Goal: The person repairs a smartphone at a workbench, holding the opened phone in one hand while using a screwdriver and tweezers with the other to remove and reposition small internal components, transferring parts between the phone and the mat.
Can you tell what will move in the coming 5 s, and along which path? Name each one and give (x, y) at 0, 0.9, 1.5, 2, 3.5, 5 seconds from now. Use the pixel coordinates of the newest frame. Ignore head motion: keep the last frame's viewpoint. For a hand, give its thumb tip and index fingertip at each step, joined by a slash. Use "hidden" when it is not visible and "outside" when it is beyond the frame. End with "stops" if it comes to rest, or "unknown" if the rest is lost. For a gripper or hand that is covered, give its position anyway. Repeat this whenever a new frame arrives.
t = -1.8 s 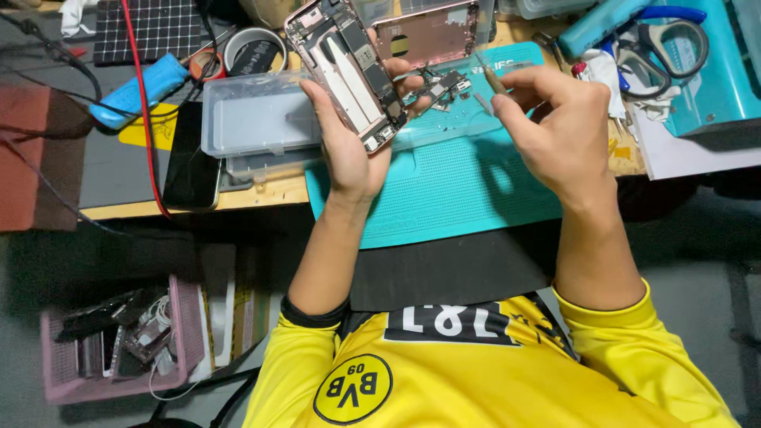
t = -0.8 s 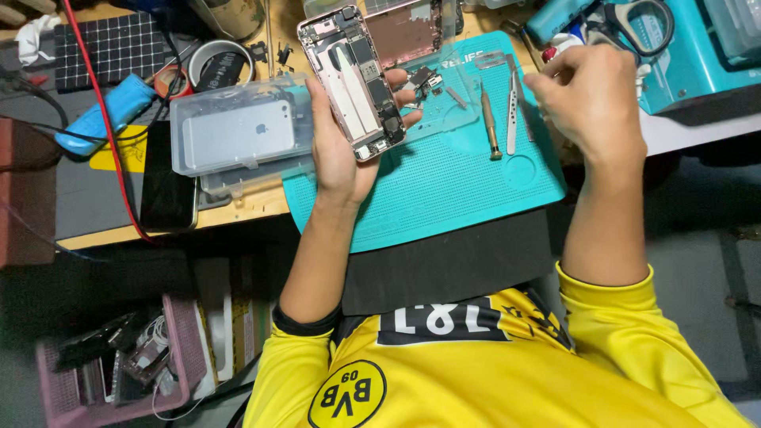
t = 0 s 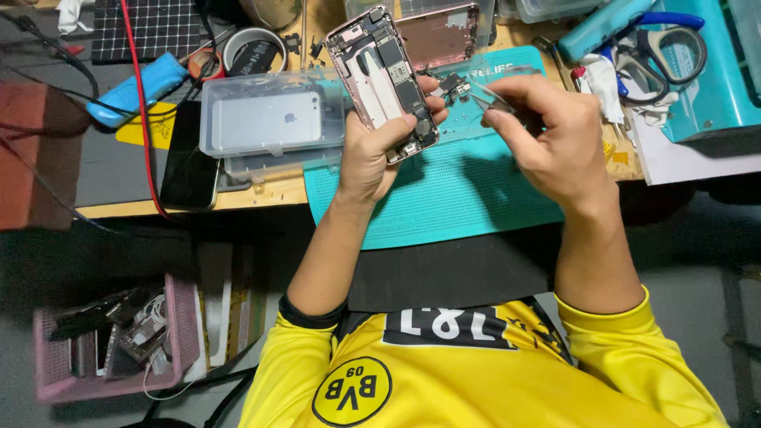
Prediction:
opened rose-gold smartphone: (382, 83) (411, 91) (420, 96) (420, 96) (380, 84) (392, 113)
silver metal tweezers: (499, 103) (472, 118) (476, 118) (476, 118) (459, 119) (444, 138)
left hand: (411, 117)/(420, 79) (431, 132)/(446, 92) (433, 136)/(450, 96) (434, 136)/(451, 97) (344, 92)/(415, 68) (452, 171)/(368, 61)
right hand: (491, 112)/(492, 90) (494, 115)/(485, 110) (497, 123)/(480, 104) (487, 126)/(480, 107) (459, 128)/(458, 107) (430, 149)/(457, 139)

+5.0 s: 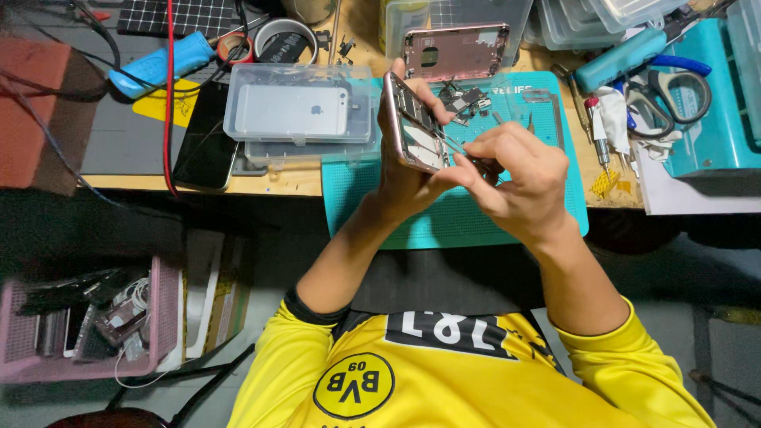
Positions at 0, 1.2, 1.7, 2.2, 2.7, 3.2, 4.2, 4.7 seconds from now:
opened rose-gold smartphone: (416, 122) (415, 123) (410, 117) (400, 114) stops
silver metal tweezers: (464, 152) (460, 153) (453, 149) stops
left hand: (468, 185)/(397, 70) (468, 182)/(395, 68) (472, 170)/(388, 68) (466, 163)/(380, 65) (464, 160)/(377, 62) (468, 166)/(381, 63) (469, 155)/(384, 67) (470, 161)/(384, 68)
right hand: (448, 161)/(475, 155) (447, 162)/(471, 156) (450, 155)/(464, 152) (444, 154)/(457, 148) (446, 152)/(457, 150) (446, 154)/(460, 149) (450, 152)/(453, 155) (449, 153)/(458, 151)

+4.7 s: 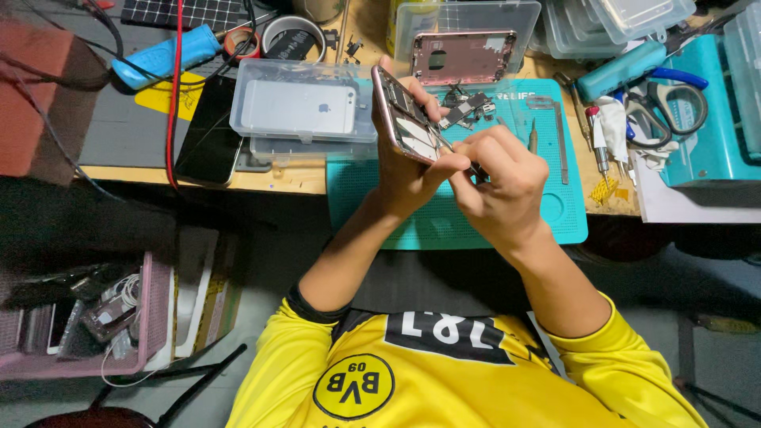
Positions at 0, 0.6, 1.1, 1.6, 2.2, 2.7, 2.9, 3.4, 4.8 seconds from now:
opened rose-gold smartphone: (407, 115) (396, 113) (365, 100) (389, 95) (394, 96) (398, 97) (401, 97) (401, 99) (397, 95)
silver metal tweezers: (452, 150) (457, 146) (460, 150) (468, 139) (466, 137) (465, 138) (466, 140) (465, 141) (548, 124)
left hand: (472, 165)/(389, 70) (452, 156)/(383, 71) (363, 120)/(359, 58) (402, 101)/(387, 55) (409, 103)/(380, 48) (413, 103)/(391, 48) (416, 105)/(395, 47) (415, 107)/(396, 50) (414, 100)/(416, 72)
right hand: (451, 156)/(461, 154) (447, 148)/(464, 151) (461, 155)/(476, 161) (459, 138)/(470, 131) (457, 139)/(467, 139) (459, 142)/(471, 140) (461, 143)/(472, 142) (461, 146)/(472, 145) (551, 129)/(557, 134)

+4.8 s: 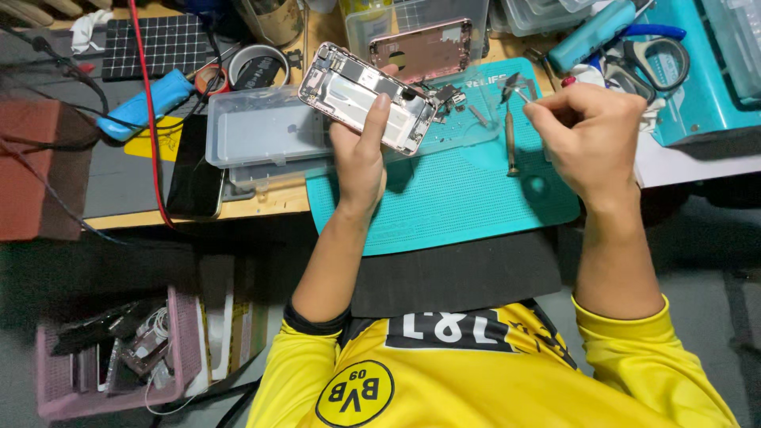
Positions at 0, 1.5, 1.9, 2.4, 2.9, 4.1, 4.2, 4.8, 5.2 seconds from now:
opened rose-gold smartphone: (367, 99) (369, 94) (362, 91) (375, 96) (367, 90) (375, 114) stops
small brass-colored screwdriver: (510, 139) (510, 139) (510, 139) (510, 139) (508, 122) (436, 119) stops
silver metal tweezers: (529, 101) (465, 116) (504, 95) (532, 124) hidden hidden hidden hidden hidden
left hand: (384, 101)/(383, 72) (406, 110)/(373, 59) (408, 109)/(390, 64) (416, 117)/(420, 109) (412, 114)/(418, 110) (420, 123)/(426, 118) (421, 122)/(426, 116) (422, 124)/(427, 122) (420, 122)/(421, 124)
right hand: (533, 106)/(540, 109) (463, 118)/(470, 111) (498, 103)/(512, 95) (530, 122)/(541, 103) (508, 134)/(527, 133) (459, 129)/(454, 108) (460, 128)/(454, 108) (459, 128)/(452, 110) (454, 125)/(450, 107)

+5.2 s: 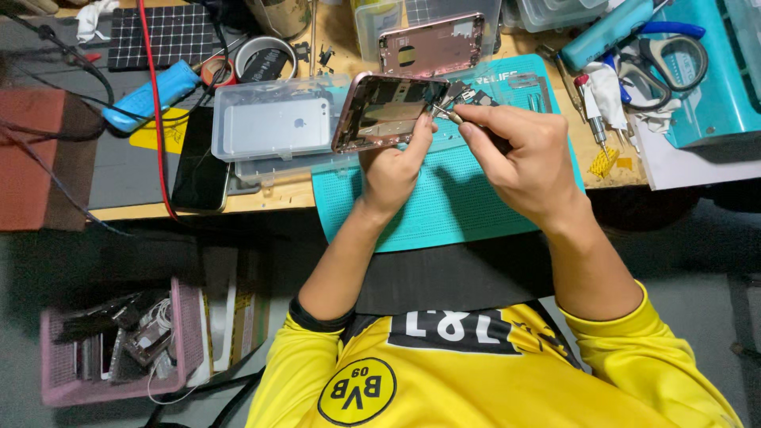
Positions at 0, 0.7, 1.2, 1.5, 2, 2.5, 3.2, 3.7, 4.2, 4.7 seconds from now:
opened rose-gold smartphone: (386, 111) (423, 56) (418, 52) (418, 56) (417, 55) (405, 54) (375, 56) (376, 58) (381, 59) (389, 59)
small brass-colored screwdriver: (458, 119) (458, 118) (460, 115) (451, 110) (449, 108) (465, 120) (501, 127) (531, 133) stops
silver metal tweezers: hidden hidden hidden hidden hidden hidden (525, 117) (531, 115) (473, 116) (453, 119)
left hand: (428, 120)/(429, 122) (417, 104)/(416, 102) (417, 104)/(413, 101) (417, 107)/(414, 100) (420, 108)/(417, 112) (418, 108)/(417, 107) (409, 103)/(410, 110) (410, 106)/(409, 111) (406, 94)/(420, 82) (416, 100)/(430, 90)
right hand: (464, 125)/(461, 106) (448, 118)/(454, 112) (446, 117)/(449, 103) (447, 112)/(449, 104) (454, 111)/(448, 107) (450, 122)/(445, 103) (531, 118)/(521, 103) (536, 119)/(535, 100) (474, 123)/(475, 114) (455, 124)/(460, 125)

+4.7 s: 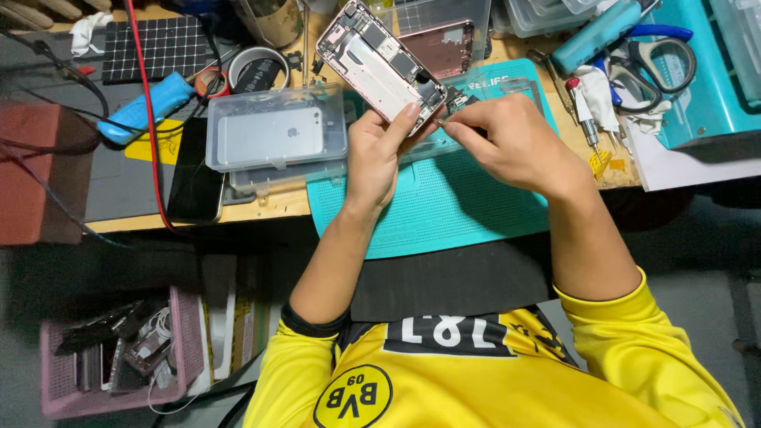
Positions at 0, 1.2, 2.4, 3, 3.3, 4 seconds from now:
opened rose-gold smartphone: (382, 67) (360, 99) (355, 99) (348, 99) (352, 106) (353, 110)
small brass-colored screwdriver: (519, 138) (519, 138) (497, 126) (480, 88) (420, 128) (418, 127)
silver metal tweezers: (447, 124) (535, 115) hidden hidden (518, 116) (518, 116)
left hand: (410, 106)/(424, 96) (404, 109)/(401, 98) (391, 101)/(409, 100) (385, 98)/(401, 90) (393, 103)/(411, 107) (395, 107)/(413, 117)
right hand: (449, 128)/(455, 130) (526, 123)/(540, 107) (507, 149)/(514, 118) (515, 87)/(506, 77) (454, 131)/(450, 118) (449, 134)/(447, 122)

